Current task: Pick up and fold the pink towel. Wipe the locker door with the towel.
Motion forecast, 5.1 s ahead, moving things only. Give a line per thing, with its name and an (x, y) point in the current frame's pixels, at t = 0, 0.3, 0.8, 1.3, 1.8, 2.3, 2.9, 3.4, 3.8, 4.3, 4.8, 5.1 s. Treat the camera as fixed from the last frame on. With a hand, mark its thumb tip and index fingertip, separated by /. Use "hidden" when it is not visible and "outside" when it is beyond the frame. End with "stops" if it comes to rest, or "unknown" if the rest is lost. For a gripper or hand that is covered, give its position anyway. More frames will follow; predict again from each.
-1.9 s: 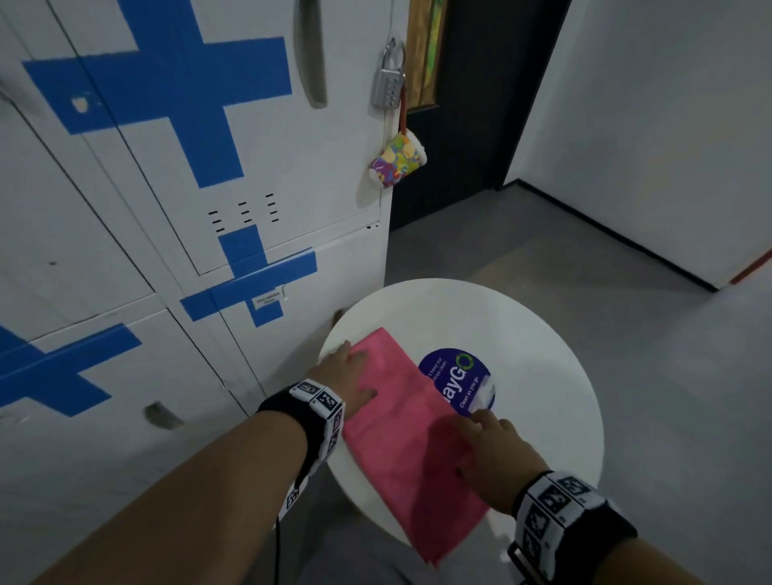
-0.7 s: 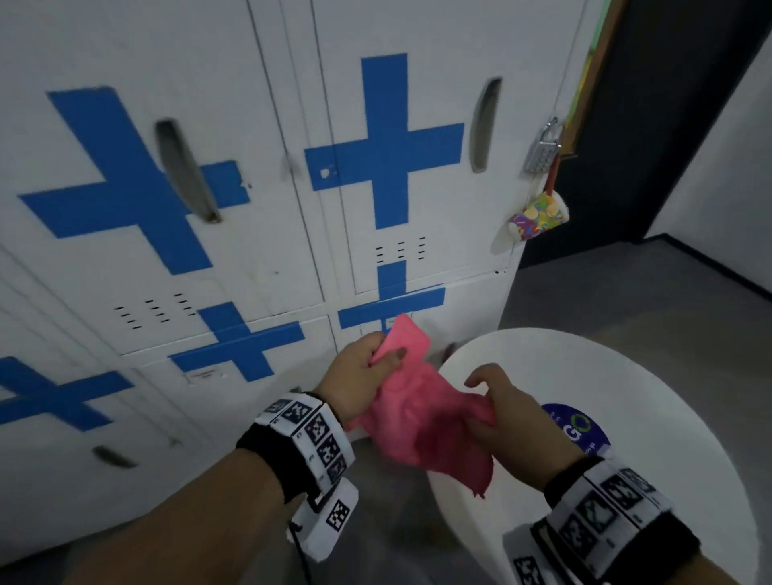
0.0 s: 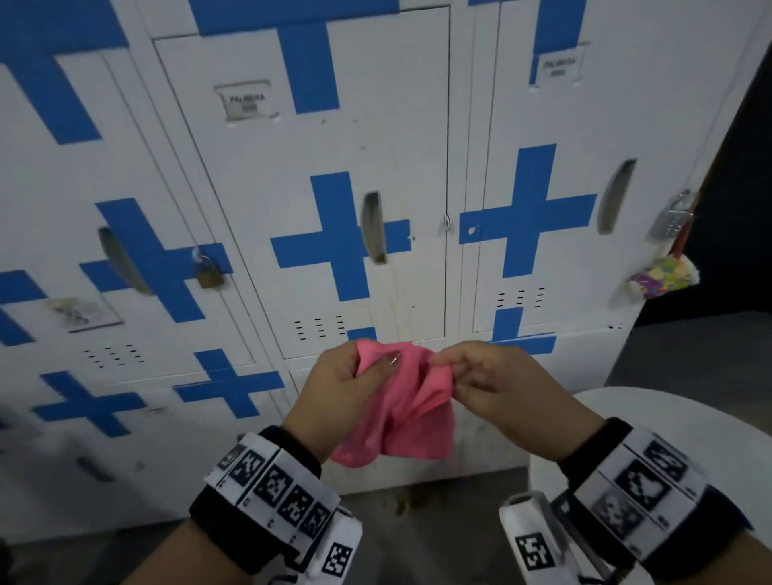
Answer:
pink towel: (404, 404) (374, 430) (366, 426) (344, 362) (349, 361) (375, 347) (394, 332) (399, 320) (387, 306) (390, 254) (394, 182) (399, 127)
left hand: (393, 349)/(397, 366) (383, 340)/(373, 347) (349, 290)/(384, 345) (332, 282)/(352, 283) (316, 281)/(328, 291) (342, 302)/(355, 292) (383, 372)/(389, 361) (369, 323)/(379, 328) (344, 306)/(358, 316) (323, 210)/(294, 148) (323, 199)/(288, 150) (322, 200)/(290, 148)
right hand: (448, 389)/(422, 372) (390, 353)/(394, 362) (355, 330)/(375, 333) (375, 326)/(405, 343) (403, 333)/(417, 305) (412, 288)/(404, 295) (410, 301)/(421, 300) (422, 279)/(414, 276) (420, 273)/(408, 262) (428, 223)/(417, 215) (405, 173)/(400, 146) (360, 145)/(367, 98)

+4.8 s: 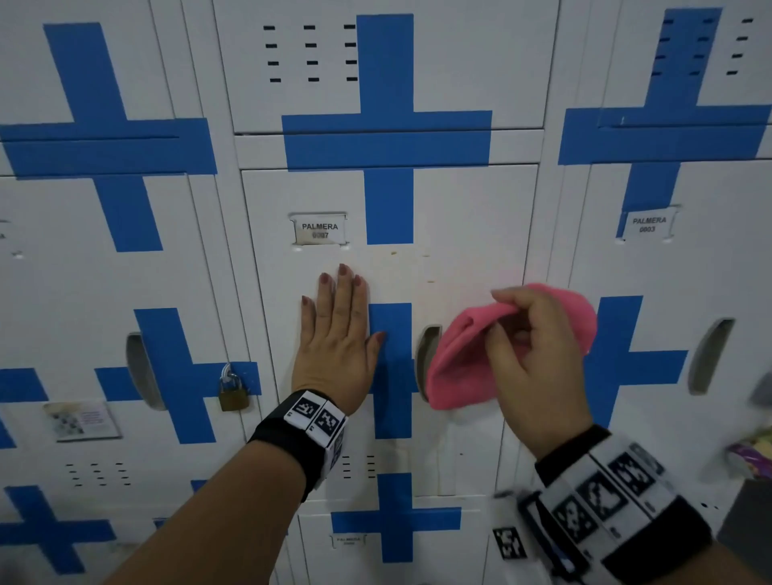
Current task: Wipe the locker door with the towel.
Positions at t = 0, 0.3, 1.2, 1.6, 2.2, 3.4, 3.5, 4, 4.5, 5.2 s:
pink towel: (489, 345) (491, 277) (486, 275) (480, 313) (470, 292) (456, 264) (456, 268) (468, 325) (490, 274) (474, 332)
right hand: (490, 326)/(487, 296) (435, 284)/(447, 239) (438, 301)/(429, 274) (431, 350)/(417, 314) (407, 310)/(422, 248) (417, 288)/(399, 231) (415, 298)/(392, 242) (431, 366)/(406, 316) (450, 304)/(436, 245) (433, 369)/(414, 318)

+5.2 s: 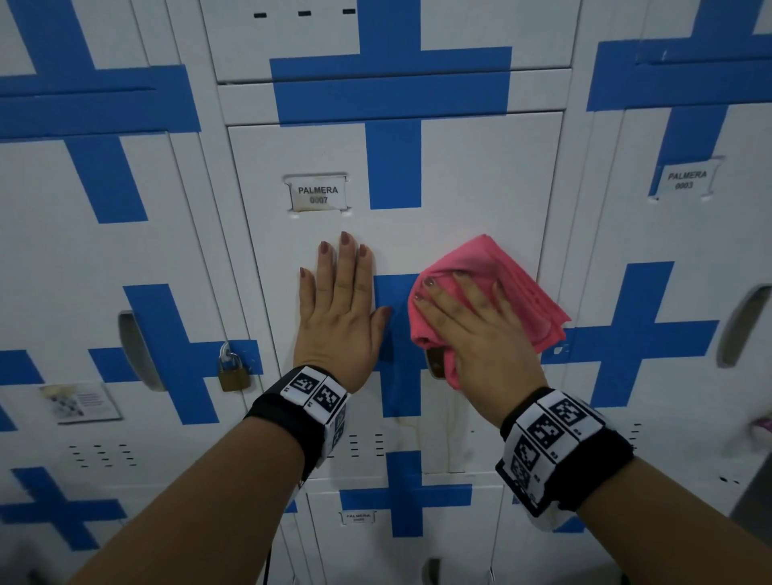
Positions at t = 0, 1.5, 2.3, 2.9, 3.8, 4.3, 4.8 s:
pink towel: (487, 304) (520, 350) (509, 363) (510, 401) (496, 311) (473, 303) (471, 322)
right hand: (443, 345)/(422, 291) (495, 394)/(462, 342) (479, 388)/(466, 326) (488, 445)/(464, 374) (515, 293)/(511, 237) (446, 326)/(431, 273) (447, 351)/(420, 308)

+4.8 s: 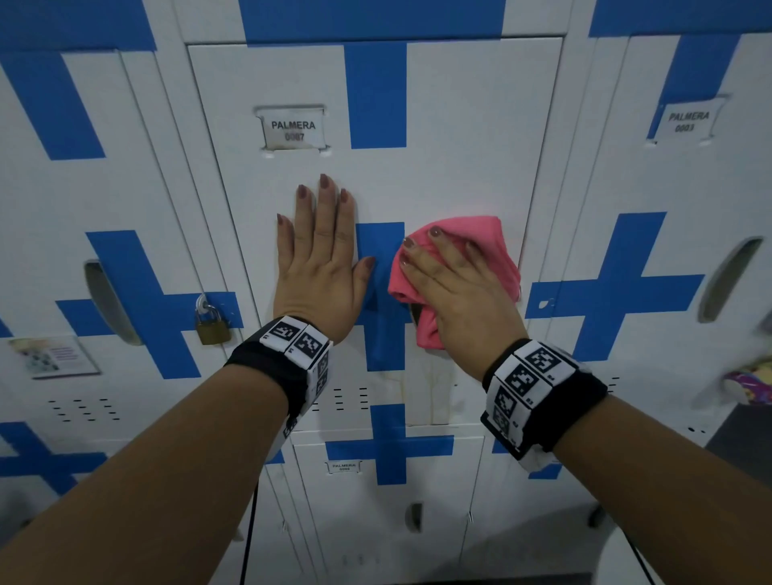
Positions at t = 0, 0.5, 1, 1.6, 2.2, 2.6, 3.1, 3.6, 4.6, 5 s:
pink towel: (456, 274) (460, 339) (462, 302) (432, 269) (416, 336) (435, 352) (473, 336) (413, 231) (418, 230) (406, 241)
left hand: (368, 249)/(336, 191) (369, 251)/(336, 191) (364, 248)/(339, 189) (360, 247)/(338, 189) (354, 250)/(337, 191) (356, 249)/(337, 189) (356, 249)/(337, 190) (360, 251)/(338, 190) (418, 271)/(407, 207) (400, 273)/(415, 214)
right hand: (431, 303)/(405, 260) (440, 386)/(409, 346) (465, 299)/(459, 239) (395, 307)/(385, 242) (397, 369)/(363, 333) (425, 392)/(383, 361) (464, 364)/(428, 321) (392, 236)/(413, 187) (436, 259)/(421, 204) (488, 248)/(492, 189)

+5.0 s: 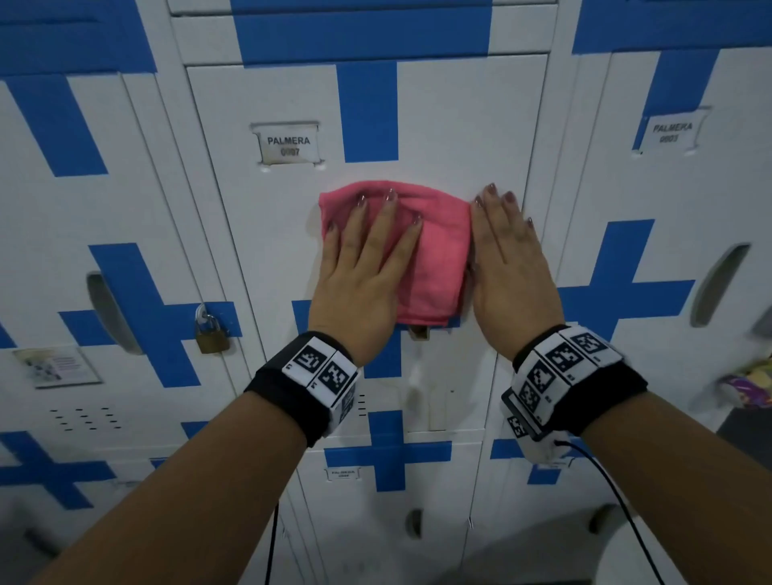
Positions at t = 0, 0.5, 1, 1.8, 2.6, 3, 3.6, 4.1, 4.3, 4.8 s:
pink towel: (401, 251) (364, 274) (357, 334) (388, 400) (430, 412) (406, 419) (441, 386) (431, 403) (418, 414) (424, 394)
left hand: (395, 281)/(408, 224) (385, 288)/(381, 237) (377, 358)/(370, 304) (384, 423)/(412, 381) (404, 454)/(448, 406) (377, 445)/(421, 404) (437, 413)/(473, 367) (422, 426)/(461, 389) (407, 432)/(447, 399) (421, 411)/(441, 365)
right hand: (480, 256)/(483, 200) (492, 267)/(485, 201) (485, 261)/(480, 200) (484, 263)/(478, 200) (488, 266)/(480, 201) (489, 265)/(480, 201) (488, 267)/(479, 201) (483, 265)/(481, 201) (486, 267)/(479, 201) (490, 273)/(479, 202)

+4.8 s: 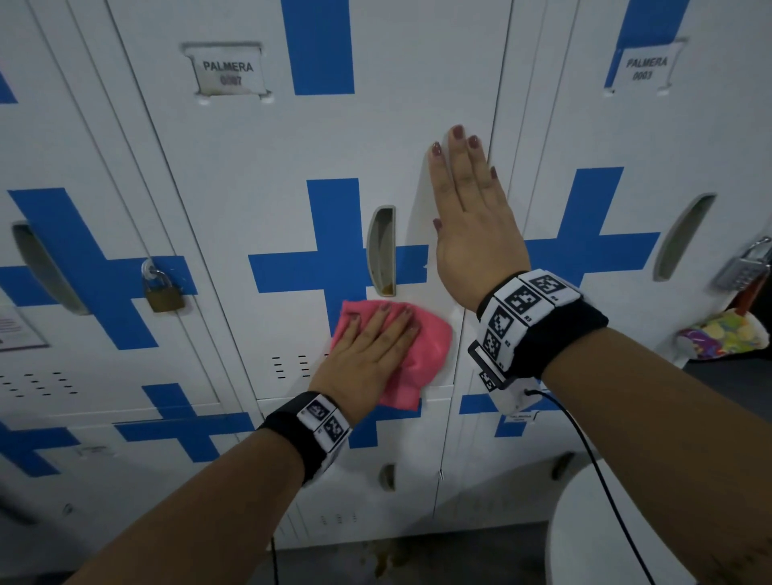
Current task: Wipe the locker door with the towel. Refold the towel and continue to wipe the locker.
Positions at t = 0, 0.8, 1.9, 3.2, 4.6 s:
pink towel: (391, 351) (387, 363) (385, 386) (397, 349) (414, 365)
left hand: (388, 368)/(409, 323) (372, 406)/(423, 363) (373, 420)/(416, 397) (348, 304)/(363, 298) (355, 343)/(367, 310)
right hand: (456, 225)/(444, 145) (454, 220)/(445, 145) (448, 216)/(445, 146) (443, 220)/(442, 146) (443, 266)/(441, 261)

